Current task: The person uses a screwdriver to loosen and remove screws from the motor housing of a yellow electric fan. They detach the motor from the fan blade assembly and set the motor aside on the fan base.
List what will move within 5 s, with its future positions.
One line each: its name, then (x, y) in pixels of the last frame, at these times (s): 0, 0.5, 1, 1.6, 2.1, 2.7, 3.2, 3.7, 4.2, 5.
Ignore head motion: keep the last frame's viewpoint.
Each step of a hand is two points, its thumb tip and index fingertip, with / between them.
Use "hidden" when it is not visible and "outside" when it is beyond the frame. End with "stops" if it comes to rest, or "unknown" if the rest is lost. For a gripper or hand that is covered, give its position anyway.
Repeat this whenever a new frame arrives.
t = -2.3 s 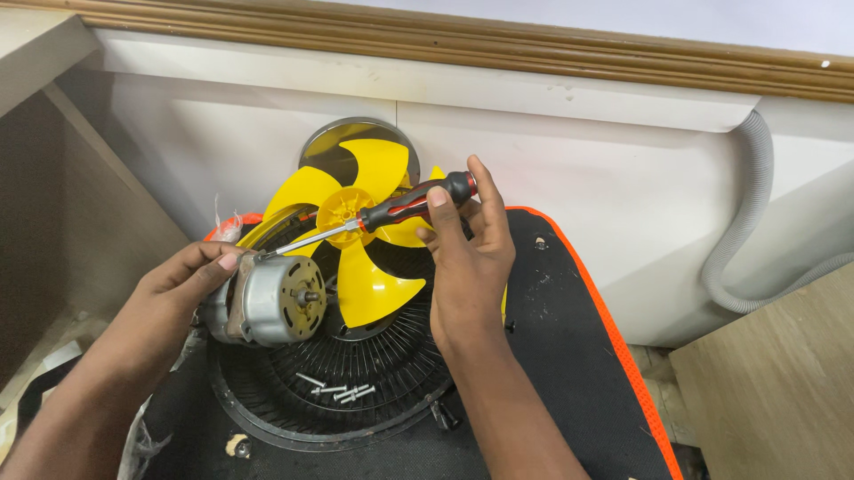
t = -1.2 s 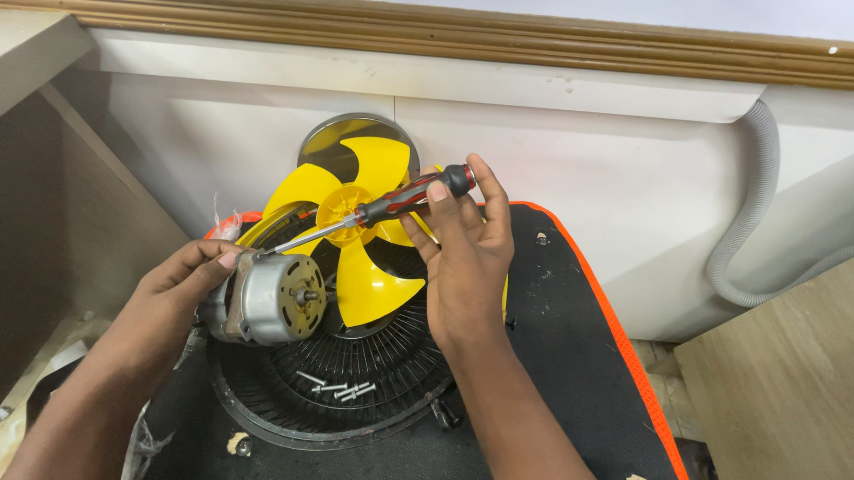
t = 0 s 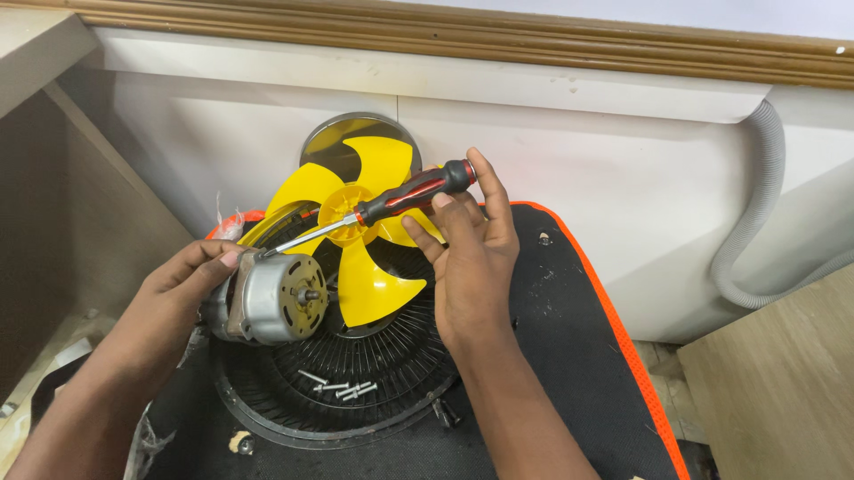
left hand: (229, 255)/(248, 261) (228, 255)/(250, 263) (218, 252)/(256, 256) (252, 299)/(238, 262) (247, 282)/(238, 261) (245, 274)/(235, 264) (239, 274)/(233, 266) (238, 274)/(235, 266) (236, 276)/(233, 267) (228, 276)/(210, 268)
right hand: (441, 196)/(468, 155) (443, 192)/(465, 158) (440, 186)/(461, 155) (441, 186)/(466, 153) (435, 187)/(463, 161) (436, 189)/(462, 166) (435, 189)/(466, 152) (421, 199)/(464, 163) stops

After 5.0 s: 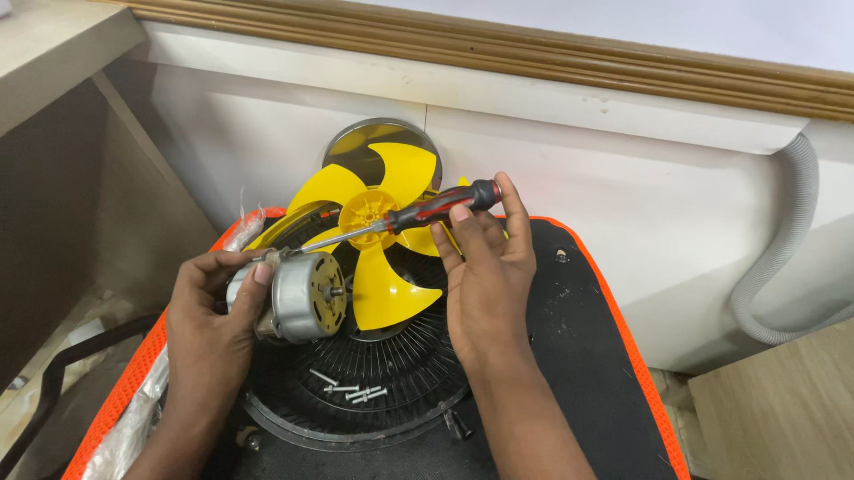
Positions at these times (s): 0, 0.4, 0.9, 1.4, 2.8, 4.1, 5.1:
right hand: (459, 210)/(497, 174) (465, 208)/(494, 181) (463, 212)/(495, 181) (466, 208)/(493, 176) (477, 205)/(495, 173) (470, 207)/(493, 177) (476, 202)/(493, 176)

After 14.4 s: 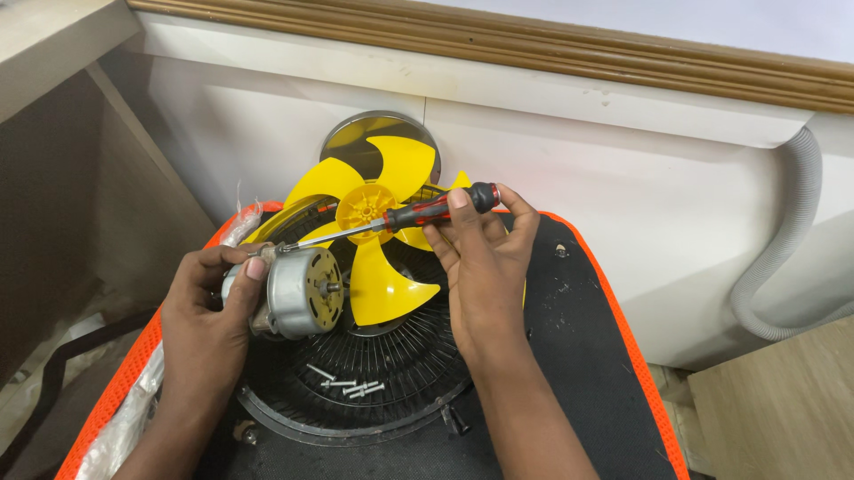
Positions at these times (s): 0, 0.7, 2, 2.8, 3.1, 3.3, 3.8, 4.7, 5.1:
right hand: (460, 199)/(488, 191) (470, 199)/(491, 175) (468, 200)/(491, 166) (468, 197)/(493, 166) (460, 200)/(492, 161) (463, 202)/(491, 167) (471, 199)/(492, 174) (466, 204)/(489, 179) (468, 203)/(489, 182)

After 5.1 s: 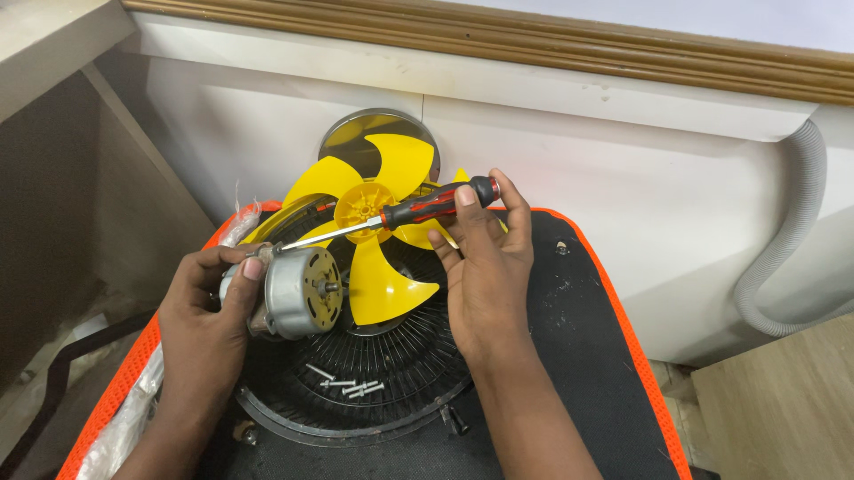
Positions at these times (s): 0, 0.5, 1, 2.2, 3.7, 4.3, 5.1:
right hand: (467, 199)/(488, 177) (470, 196)/(490, 165) (468, 203)/(493, 171) (475, 202)/(492, 178) (464, 191)/(493, 158) stops

